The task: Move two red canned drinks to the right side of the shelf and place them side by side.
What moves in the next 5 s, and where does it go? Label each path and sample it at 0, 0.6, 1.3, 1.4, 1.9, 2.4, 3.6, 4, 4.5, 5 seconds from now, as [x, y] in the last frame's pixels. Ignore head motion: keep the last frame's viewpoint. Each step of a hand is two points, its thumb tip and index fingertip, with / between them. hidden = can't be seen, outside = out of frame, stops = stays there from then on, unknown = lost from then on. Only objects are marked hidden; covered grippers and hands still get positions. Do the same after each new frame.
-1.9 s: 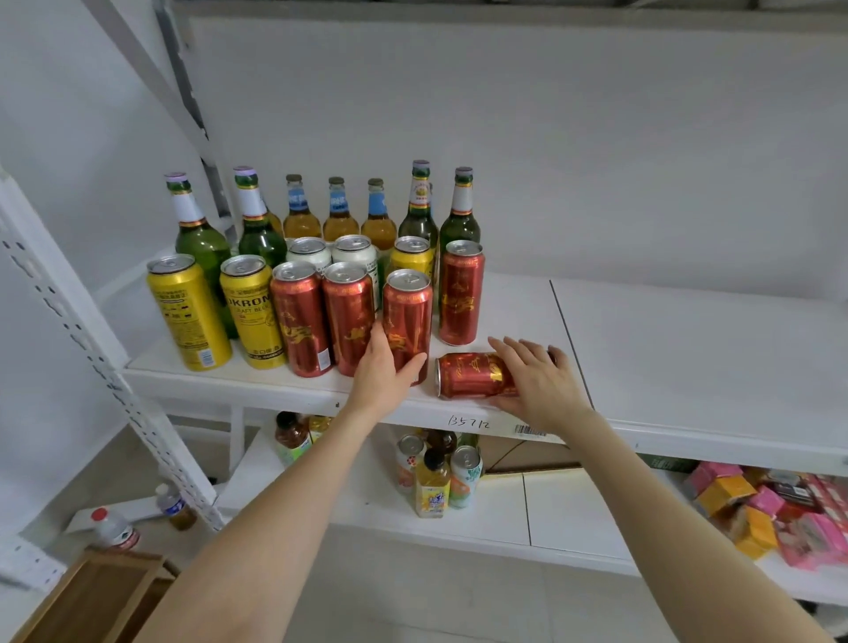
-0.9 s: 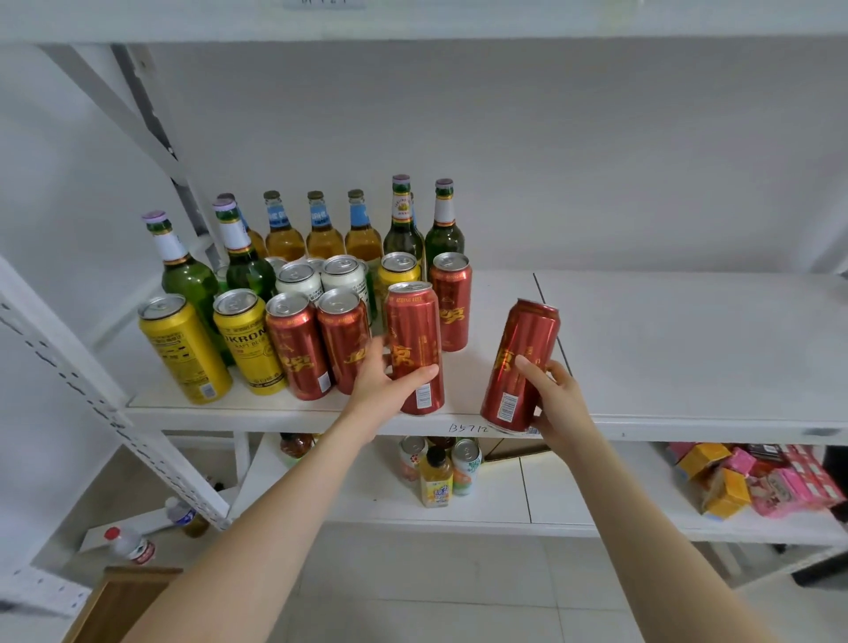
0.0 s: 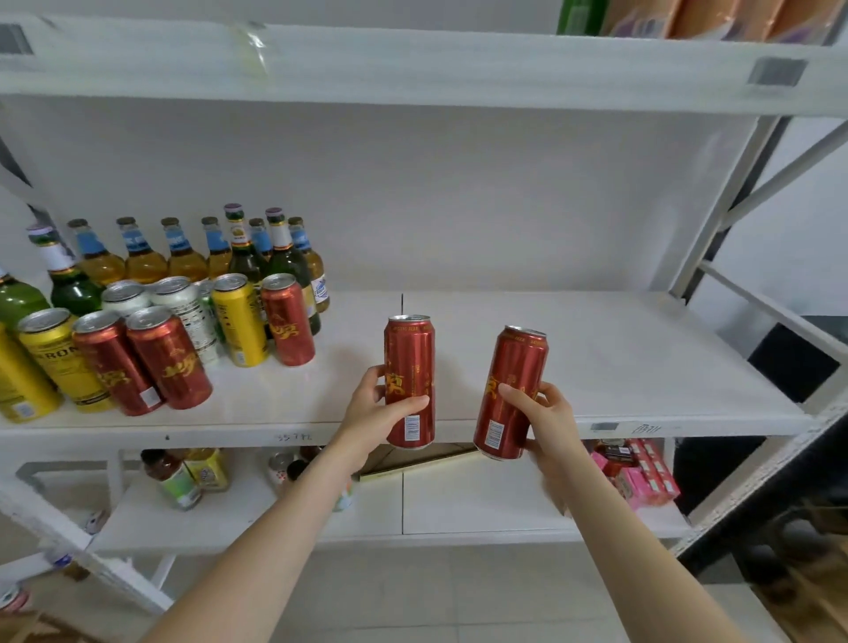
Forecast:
red drink can: [409, 381] [591, 343] [673, 315] [664, 301] [649, 283] [639, 287] [702, 307] [709, 300] [701, 291] [700, 291]
red drink can: [510, 392] [671, 357] [766, 317] [756, 304] [709, 281] [685, 278] [680, 267] stops
left hand: [427, 396]/[402, 367] [605, 361]/[573, 332] [684, 334]/[650, 310] [677, 320]/[644, 297] [658, 301]/[630, 277] [647, 307]/[621, 282] [692, 346]/[671, 317] [695, 338]/[672, 313] [690, 328]/[671, 303] [684, 328]/[666, 307]
right hand: [499, 390]/[516, 381] [660, 356]/[667, 348] [754, 318]/[756, 311] [745, 304]/[749, 298] [697, 280]/[709, 275] [671, 281]/[688, 271] [703, 313]/[701, 296] [713, 302]/[710, 290] [707, 293]/[699, 282] [703, 294]/[705, 286]

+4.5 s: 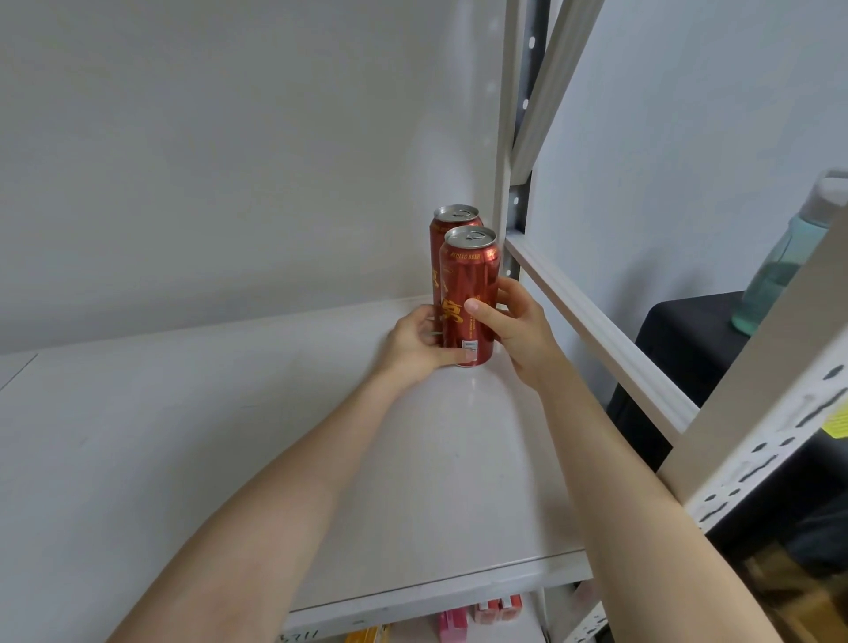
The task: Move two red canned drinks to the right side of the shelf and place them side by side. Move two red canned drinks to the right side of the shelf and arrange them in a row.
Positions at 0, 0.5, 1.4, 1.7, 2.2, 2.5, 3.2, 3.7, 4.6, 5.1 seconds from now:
left hand: [472, 358]/[450, 316] [462, 360]/[443, 323] [335, 540]/[313, 441] outside/[145, 550] outside outside outside outside outside outside
right hand: [466, 301]/[475, 277] [469, 301]/[489, 283] [471, 522]/[525, 407] outside/[414, 500] outside/[19, 593] outside outside outside outside outside

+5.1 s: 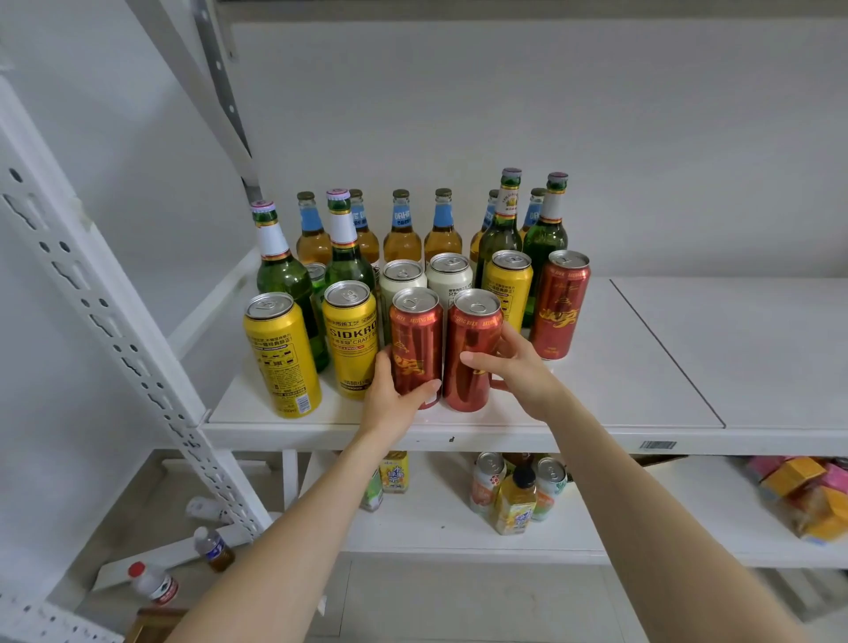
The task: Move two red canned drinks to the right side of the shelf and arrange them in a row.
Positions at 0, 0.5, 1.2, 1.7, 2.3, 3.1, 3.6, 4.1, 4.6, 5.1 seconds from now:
red drink can: [416, 347] [407, 370] [449, 377] [637, 398] [824, 342] outside outside outside outside outside
red drink can: [470, 350] [502, 369] [610, 385] [811, 404] outside outside outside outside outside outside
left hand: [439, 380]/[401, 344] [435, 402]/[400, 363] [481, 411]/[441, 367] [677, 441]/[602, 386] [841, 377]/[787, 335] outside outside outside outside outside
right hand: [458, 354]/[470, 322] [497, 354]/[504, 346] [614, 359]/[602, 358] [813, 383]/[785, 378] outside outside outside outside outside outside

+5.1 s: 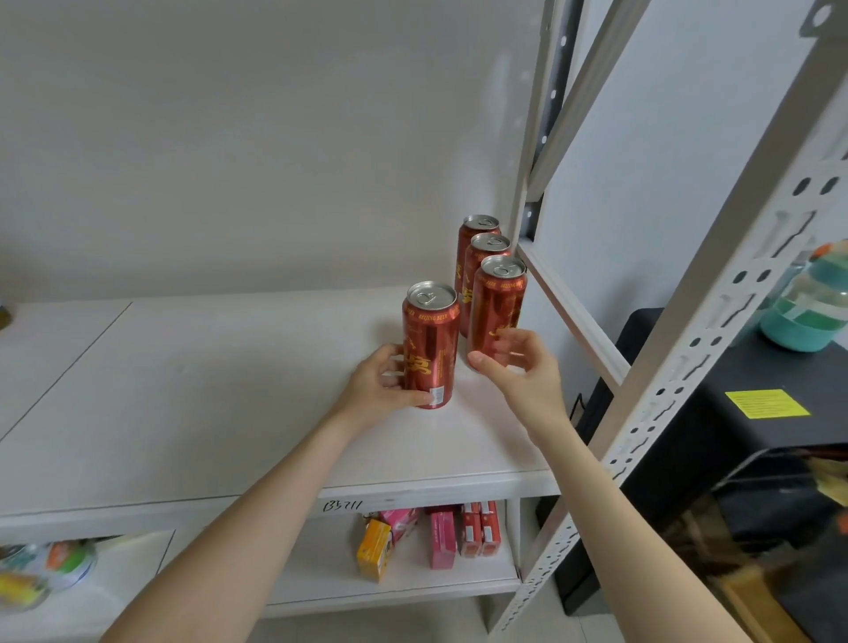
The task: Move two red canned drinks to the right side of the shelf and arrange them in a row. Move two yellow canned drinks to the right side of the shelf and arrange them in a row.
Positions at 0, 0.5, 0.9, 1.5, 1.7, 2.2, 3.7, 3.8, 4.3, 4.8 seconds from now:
red drink can: [429, 345] [502, 371] [511, 354] [509, 347] stops
left hand: [428, 402]/[414, 358] [493, 429]/[479, 376] [504, 410]/[490, 364] [496, 405]/[485, 363] [493, 403]/[479, 365] [392, 418]/[387, 373] outside outside outside outside
right hand: [472, 349]/[495, 332] [505, 371]/[517, 340] [511, 349]/[527, 323] [509, 339]/[524, 315] [510, 340]/[531, 318] [474, 402]/[534, 361] outside outside outside outside

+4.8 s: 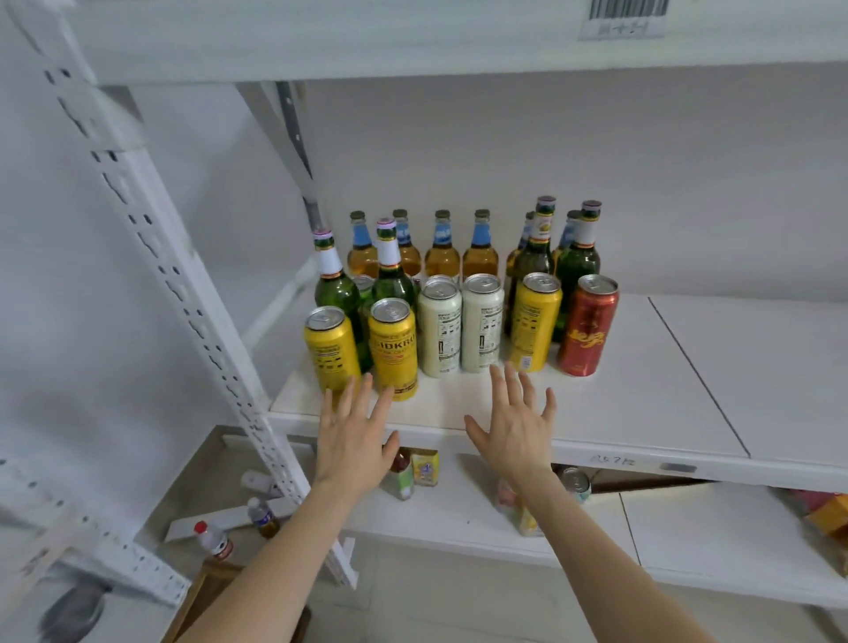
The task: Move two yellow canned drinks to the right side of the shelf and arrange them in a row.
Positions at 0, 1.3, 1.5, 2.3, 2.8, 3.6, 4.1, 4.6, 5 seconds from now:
yellow drink can: [333, 350] [334, 358] [328, 364] [358, 401] [512, 424] [811, 401] outside outside outside
yellow drink can: [394, 349] [389, 348] [388, 362] [453, 404] [626, 432] outside outside outside outside
left hand: [399, 429]/[387, 383] [355, 391]/[342, 356] [349, 388]/[339, 361] [378, 421]/[376, 391] [532, 442]/[511, 409] [823, 424]/[775, 384] outside outside outside
right hand: [467, 410]/[499, 363] [380, 358]/[404, 336] [390, 351]/[403, 339] [462, 377]/[473, 372] [610, 393]/[612, 382] outside outside outside outside

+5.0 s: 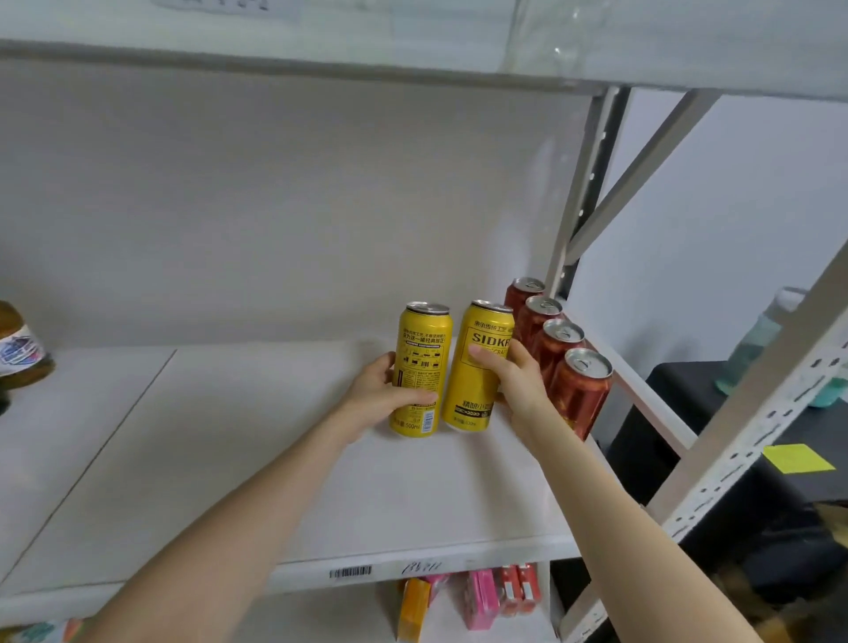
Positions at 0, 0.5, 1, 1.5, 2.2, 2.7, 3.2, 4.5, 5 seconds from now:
yellow drink can: [420, 369] [416, 339] [405, 343] [405, 344] [470, 367] [471, 354] [470, 348] [464, 355] [464, 355]
yellow drink can: [478, 366] [464, 333] [460, 328] [456, 315] stops
left hand: [435, 399]/[420, 363] [431, 366]/[413, 335] [418, 372]/[404, 340] [405, 395]/[394, 360] [463, 421]/[454, 383] [466, 404]/[456, 376] [465, 399]/[455, 372] [356, 491]/[351, 438] outside/[243, 556]
right hand: [469, 348]/[479, 339] [450, 324]/[468, 312] [446, 324]/[468, 308] [454, 358]/[473, 350] [474, 372]/[479, 358] [472, 357]/[479, 342] [471, 352]/[478, 336] [445, 495]/[477, 435] [361, 642]/[403, 550]

